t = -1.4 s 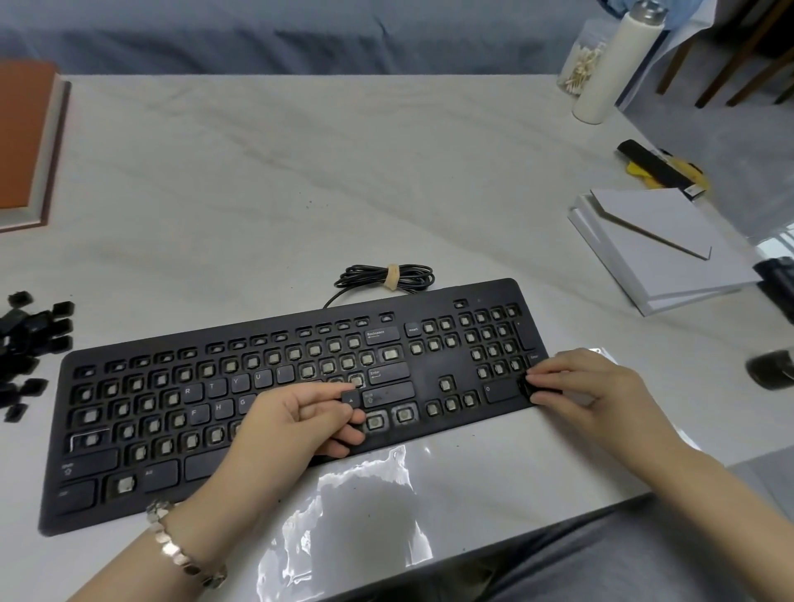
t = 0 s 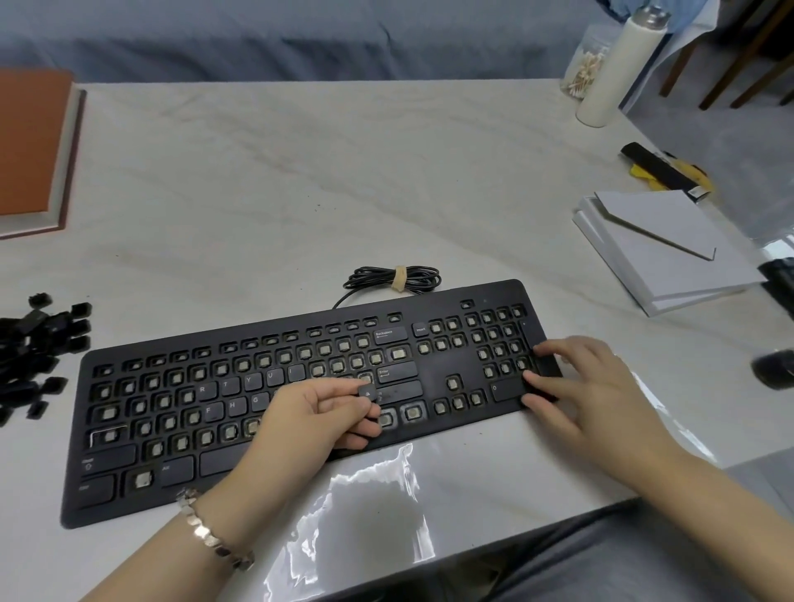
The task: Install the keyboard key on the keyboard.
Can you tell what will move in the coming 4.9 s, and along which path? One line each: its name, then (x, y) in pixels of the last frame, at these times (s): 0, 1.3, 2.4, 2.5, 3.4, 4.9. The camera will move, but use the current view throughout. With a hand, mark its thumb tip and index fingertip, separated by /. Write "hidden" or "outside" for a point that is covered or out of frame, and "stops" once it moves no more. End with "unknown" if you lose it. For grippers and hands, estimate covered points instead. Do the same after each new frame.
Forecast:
black arrow keycap: (367, 392) (456, 382) stops
black menu keycap: hidden (13, 394) hidden hidden (10, 420) (386, 419)
left hand: (369, 400)/(377, 385) (353, 397)/(338, 352) (101, 404)/(102, 366) (25, 416)/(18, 377) (14, 428)/outside (282, 453)/(275, 390)
right hand: (521, 392)/(520, 379) (448, 397)/(447, 380) (211, 388)/(214, 384) (152, 391)/(153, 394) outside (405, 439)/(394, 417)

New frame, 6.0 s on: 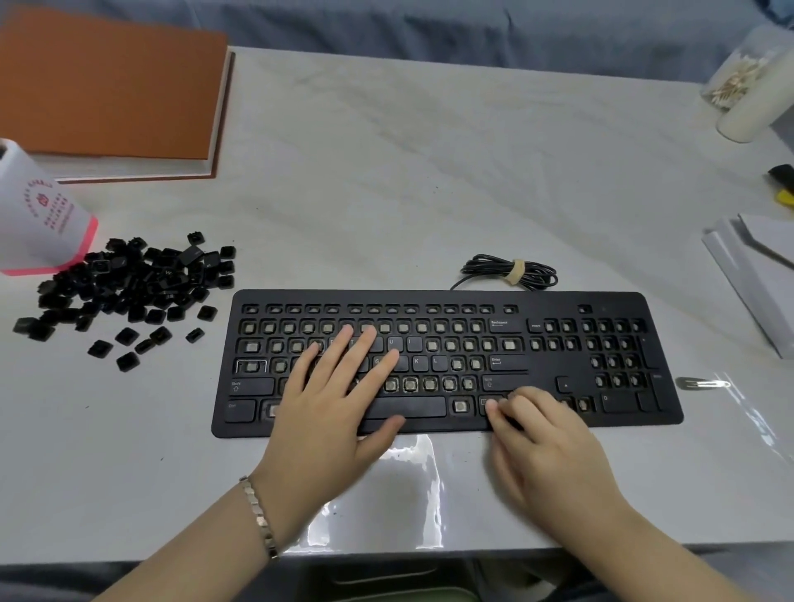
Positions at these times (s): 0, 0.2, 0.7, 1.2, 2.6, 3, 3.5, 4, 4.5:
black Windows keycap: hidden hidden hidden hidden (284, 391) (273, 410) stops
left hand: (398, 414)/(391, 360) (402, 410)/(399, 350) (189, 325)/(183, 290) (168, 277)/(173, 269) (248, 380)/(255, 362) (236, 396)/(230, 353) (280, 399)/(236, 350) (270, 397)/(237, 351) (157, 340)/(159, 325)
right hand: (500, 421)/(497, 406) (485, 403)/(498, 422) (359, 329)/(373, 285) (370, 337)/(378, 297) (284, 410)/(279, 388) (255, 408)/(261, 384) (279, 407)/(282, 372) (353, 319)/(367, 285) (355, 320)/(366, 287)

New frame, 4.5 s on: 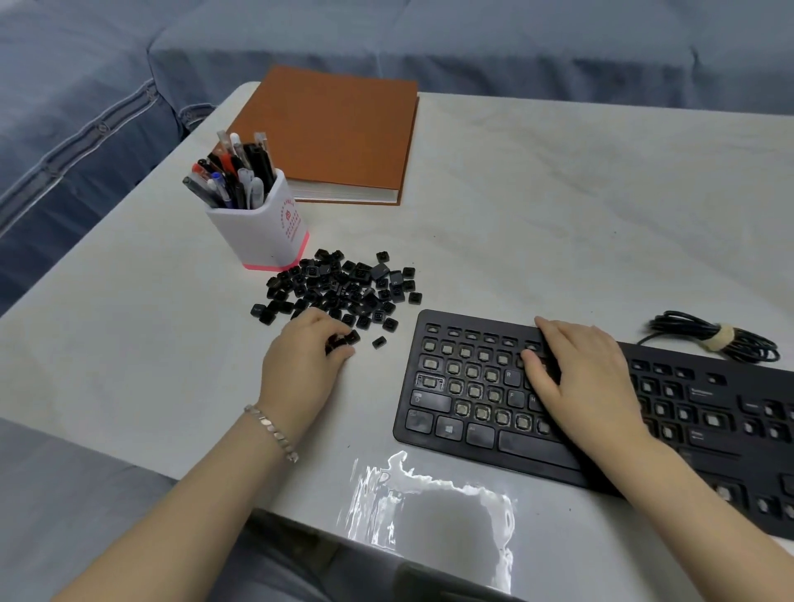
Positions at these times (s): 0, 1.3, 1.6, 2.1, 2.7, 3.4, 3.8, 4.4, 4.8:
small black function keycap: (337, 344) (431, 326) (468, 350) (493, 364) (477, 391) (479, 399) (575, 388) (623, 376) (607, 366)
left hand: (351, 341)/(352, 328) (431, 325)/(436, 327) (470, 344)/(484, 348) (477, 368)/(488, 359) (406, 329)/(413, 340) (422, 349)/(420, 354) (421, 350)/(417, 362) (471, 333)/(460, 298) (469, 349)/(427, 309)
right hand: (527, 357)/(539, 325) (520, 353)/(531, 313) (469, 371)/(468, 323) (485, 378)/(478, 359) (541, 396)/(544, 389) (470, 402)/(472, 394) (555, 399)/(561, 382) (605, 384)/(608, 355) (586, 381)/(597, 358)

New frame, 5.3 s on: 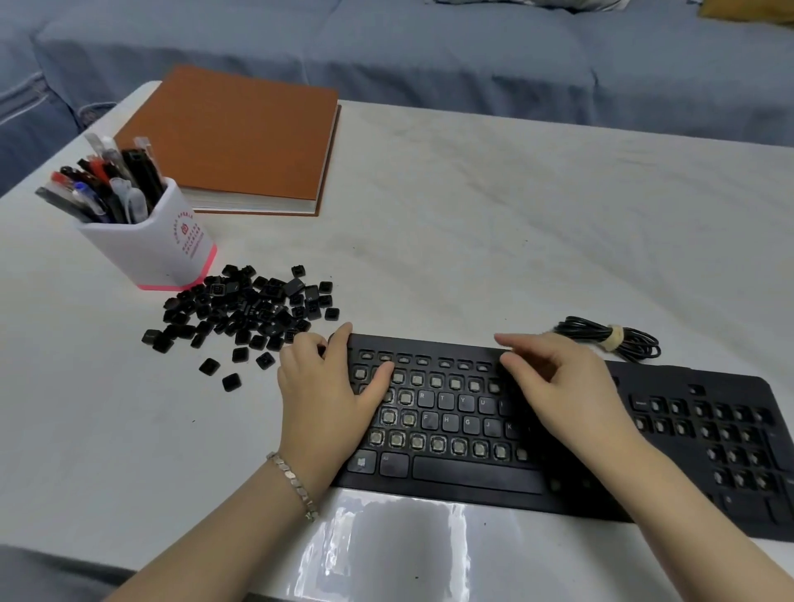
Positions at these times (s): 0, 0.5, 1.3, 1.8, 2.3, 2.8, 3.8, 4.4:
small black function keycap: (507, 351) (501, 354) (494, 363) (482, 364) (481, 363) (481, 363) (490, 368) (490, 368)
small black function keycap: hidden hidden hidden hidden hidden hidden (409, 375) (441, 401)
left hand: (385, 362)/(344, 322) (386, 362)/(344, 320) (385, 364)/(344, 323) (386, 362)/(345, 321) (386, 364)/(345, 321) (385, 364)/(345, 324) (416, 391)/(416, 342) (435, 402)/(434, 396)
right hand: (497, 355)/(483, 342) (497, 356)/(483, 346) (480, 367)/(487, 359) (473, 368)/(477, 362) (487, 372)/(482, 367) (489, 380)/(498, 383) (492, 397)/(494, 366) (437, 412)/(431, 397)

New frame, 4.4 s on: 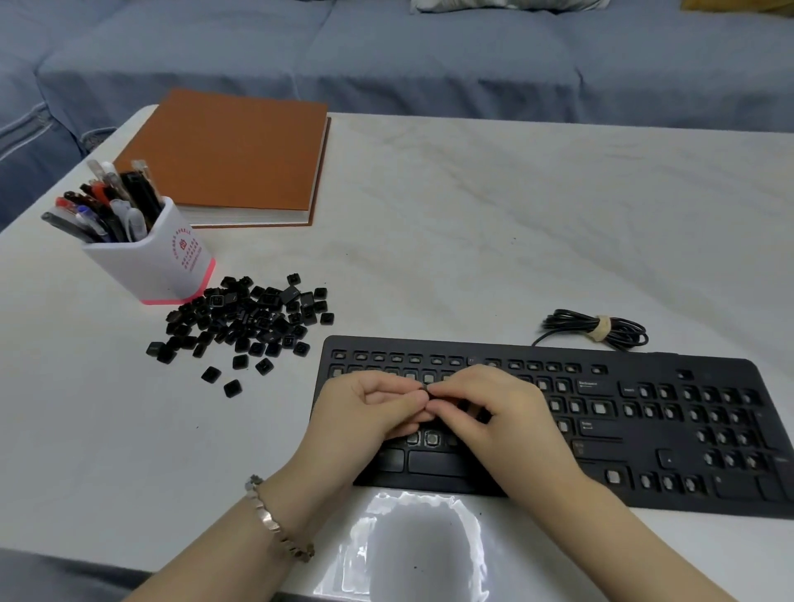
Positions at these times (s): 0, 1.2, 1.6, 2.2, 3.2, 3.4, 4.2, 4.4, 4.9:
small black function keycap: (426, 393) (459, 358) (453, 361) stops
black letter keycap: hidden hidden hidden hidden (363, 360) (385, 362) (398, 406) (398, 410) (441, 424)
left hand: (425, 397)/(425, 392) (462, 348)/(437, 344) (460, 345)/(434, 348) (291, 361)/(291, 338) (350, 348)/(364, 336) (374, 357)/(396, 344) (391, 406)/(392, 411) (392, 412)/(393, 413) (327, 394)/(325, 361)
right hand: (427, 407)/(421, 392) (456, 358)/(450, 353) (481, 365)/(486, 339) (480, 361)/(487, 336) (483, 363)/(487, 337) (482, 364)/(487, 337) (388, 419)/(391, 395) (390, 424)/(389, 405) (432, 437)/(428, 419)

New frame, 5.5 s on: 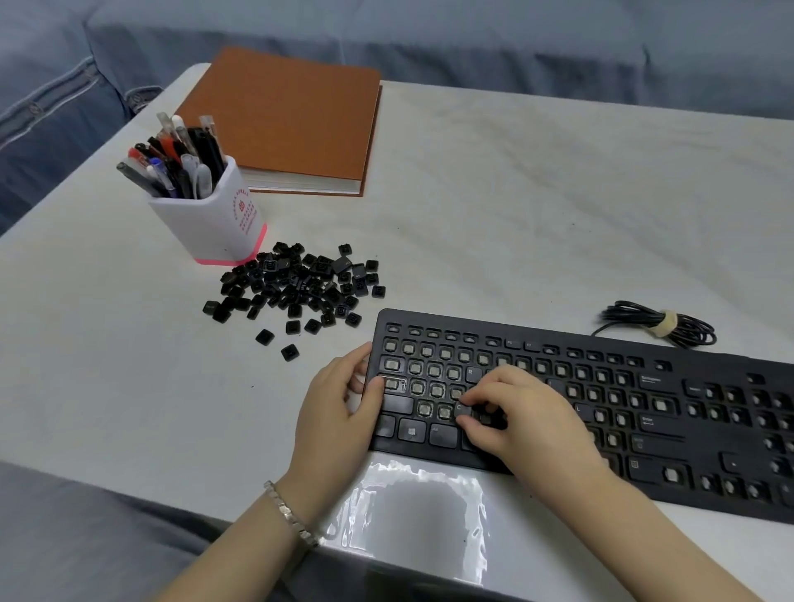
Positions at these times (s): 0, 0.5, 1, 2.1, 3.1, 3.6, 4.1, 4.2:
black square keycap: (289, 353) (289, 353) (289, 353) (289, 353) (327, 349) (351, 346) (429, 379) (435, 385)
left hand: (381, 378)/(390, 346) (379, 378)/(391, 346) (380, 379)/(390, 346) (379, 380)/(391, 346) (311, 361)/(316, 334) (348, 341)/(365, 341) (424, 363)/(434, 376) (430, 364)/(437, 380)
right hand: (453, 411)/(453, 397) (460, 418)/(459, 403) (463, 422)/(461, 405) (471, 442)/(471, 422) (492, 363)/(497, 330) (499, 363)/(505, 322) (470, 377)/(461, 339) (455, 396)/(444, 351)

